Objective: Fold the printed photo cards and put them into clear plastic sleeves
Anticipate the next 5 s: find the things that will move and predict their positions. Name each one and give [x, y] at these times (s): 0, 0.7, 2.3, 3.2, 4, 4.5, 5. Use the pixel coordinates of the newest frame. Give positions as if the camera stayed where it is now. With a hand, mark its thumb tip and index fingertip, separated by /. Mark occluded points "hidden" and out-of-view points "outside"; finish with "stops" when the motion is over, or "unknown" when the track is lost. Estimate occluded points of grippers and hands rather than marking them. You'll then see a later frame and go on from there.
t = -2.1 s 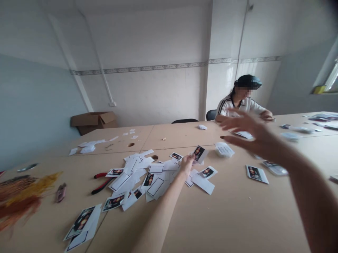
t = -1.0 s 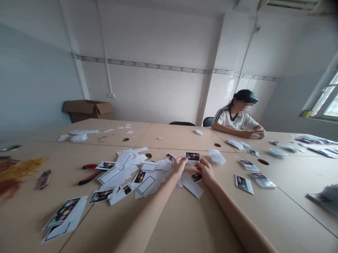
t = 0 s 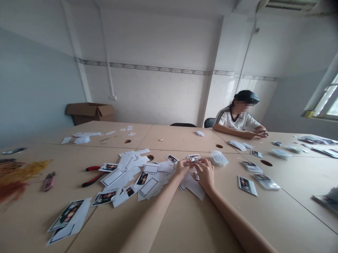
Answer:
right hand: [196, 164]/[194, 162] [195, 166]/[193, 165] [196, 172]/[194, 169] [196, 169]/[194, 169] [199, 167]/[195, 168] [197, 165]/[195, 166] [197, 165]/[196, 165]

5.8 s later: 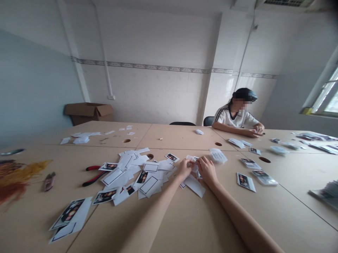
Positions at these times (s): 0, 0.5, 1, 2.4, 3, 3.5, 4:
right hand: [198, 162]/[197, 164] [199, 161]/[199, 163] [200, 161]/[199, 163] [202, 160]/[201, 161] [202, 160]/[201, 161] [205, 160]/[203, 162] [207, 159]/[206, 161]

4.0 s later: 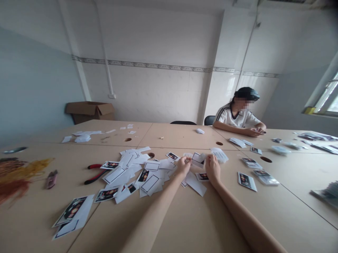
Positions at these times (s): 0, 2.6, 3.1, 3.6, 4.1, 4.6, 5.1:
black printed photo sticker card: [199, 160] [201, 158] [199, 158] [195, 162] [192, 164] [189, 163] [188, 162]
small clear plastic case with lures: [187, 157] [190, 168] stops
right hand: [208, 158]/[207, 160] [208, 157]/[206, 159] [208, 156]/[205, 158] [203, 159]/[200, 161] [199, 162]/[196, 162] [199, 161]/[198, 163] [198, 163]/[198, 166]

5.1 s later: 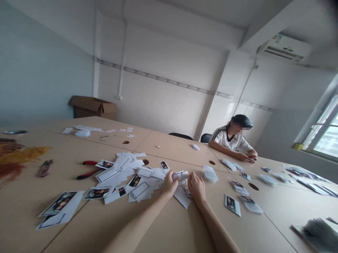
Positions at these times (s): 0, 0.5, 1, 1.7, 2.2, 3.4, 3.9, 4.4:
black printed photo sticker card: [182, 175] [184, 174] [188, 174] [190, 175] [199, 173] [202, 173] [202, 171] [206, 165]
small clear plastic case with lures: [183, 179] [183, 179] [183, 179] hidden hidden [180, 178] [182, 175] [181, 166]
white backing paper with black outline: [177, 176] [177, 175] [178, 175] [178, 176] [179, 175] [158, 172] stops
left hand: [177, 178]/[177, 174] [177, 177]/[176, 174] [176, 176]/[175, 176] [175, 176]/[175, 175] [177, 175]/[178, 172] [181, 186]/[182, 173] [180, 186]/[183, 174] [184, 174]/[183, 164]
right hand: [191, 177]/[190, 180] [193, 176]/[192, 180] [194, 176]/[193, 179] [198, 176]/[196, 179] [201, 174]/[199, 177] [206, 173]/[202, 176] [204, 172]/[200, 176] [209, 167]/[205, 169]

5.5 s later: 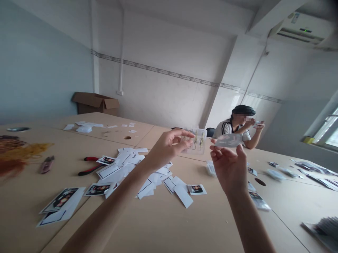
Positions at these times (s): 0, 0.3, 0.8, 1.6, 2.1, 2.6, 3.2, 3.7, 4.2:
black printed photo sticker card: [228, 141] [223, 147] [228, 142] [235, 149] [236, 151] [227, 157] [232, 163] [244, 171] [248, 174]
small clear plastic case with lures: [194, 141] [197, 141] [206, 148] [210, 151] [213, 151] [217, 152] [219, 151] [231, 163] [229, 163]
left hand: [193, 141]/[196, 139] [198, 146]/[198, 139] [208, 164]/[209, 146] [197, 139]/[214, 149] [215, 162]/[214, 136] [218, 171]/[216, 142] [220, 172]/[216, 142] [232, 185]/[233, 155] [226, 188]/[232, 145]
right hand: [237, 144]/[219, 148] [228, 157]/[220, 147] [216, 161]/[225, 144] [218, 164]/[232, 156] [220, 165]/[234, 157] [218, 171]/[232, 158] [218, 166]/[241, 163] [220, 175]/[253, 169] [220, 179]/[256, 170]

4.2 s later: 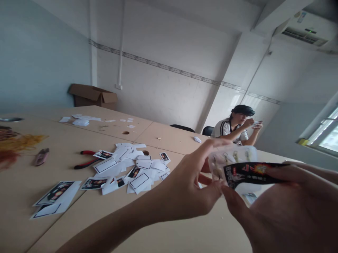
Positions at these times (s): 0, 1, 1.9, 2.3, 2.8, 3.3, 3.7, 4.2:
black printed photo sticker card: [254, 174] [253, 165] [267, 185] [262, 185] [266, 186] stops
small clear plastic case with lures: [232, 162] [232, 167] [225, 175] [228, 184] [236, 184] [237, 186] [237, 182] [236, 182]
left hand: [228, 186]/[237, 143] [233, 171]/[232, 178] [231, 182]/[237, 152] [236, 196]/[250, 167] [242, 204]/[263, 171] [252, 214]/[269, 175] [246, 187]/[270, 174] [243, 180]/[266, 174]
right hand: [223, 178]/[262, 170] [256, 166]/[318, 158] [247, 181]/[257, 184] [252, 175]/[251, 177] [247, 176]/[258, 178] [256, 188]/[256, 185] [252, 184]/[252, 180] unknown

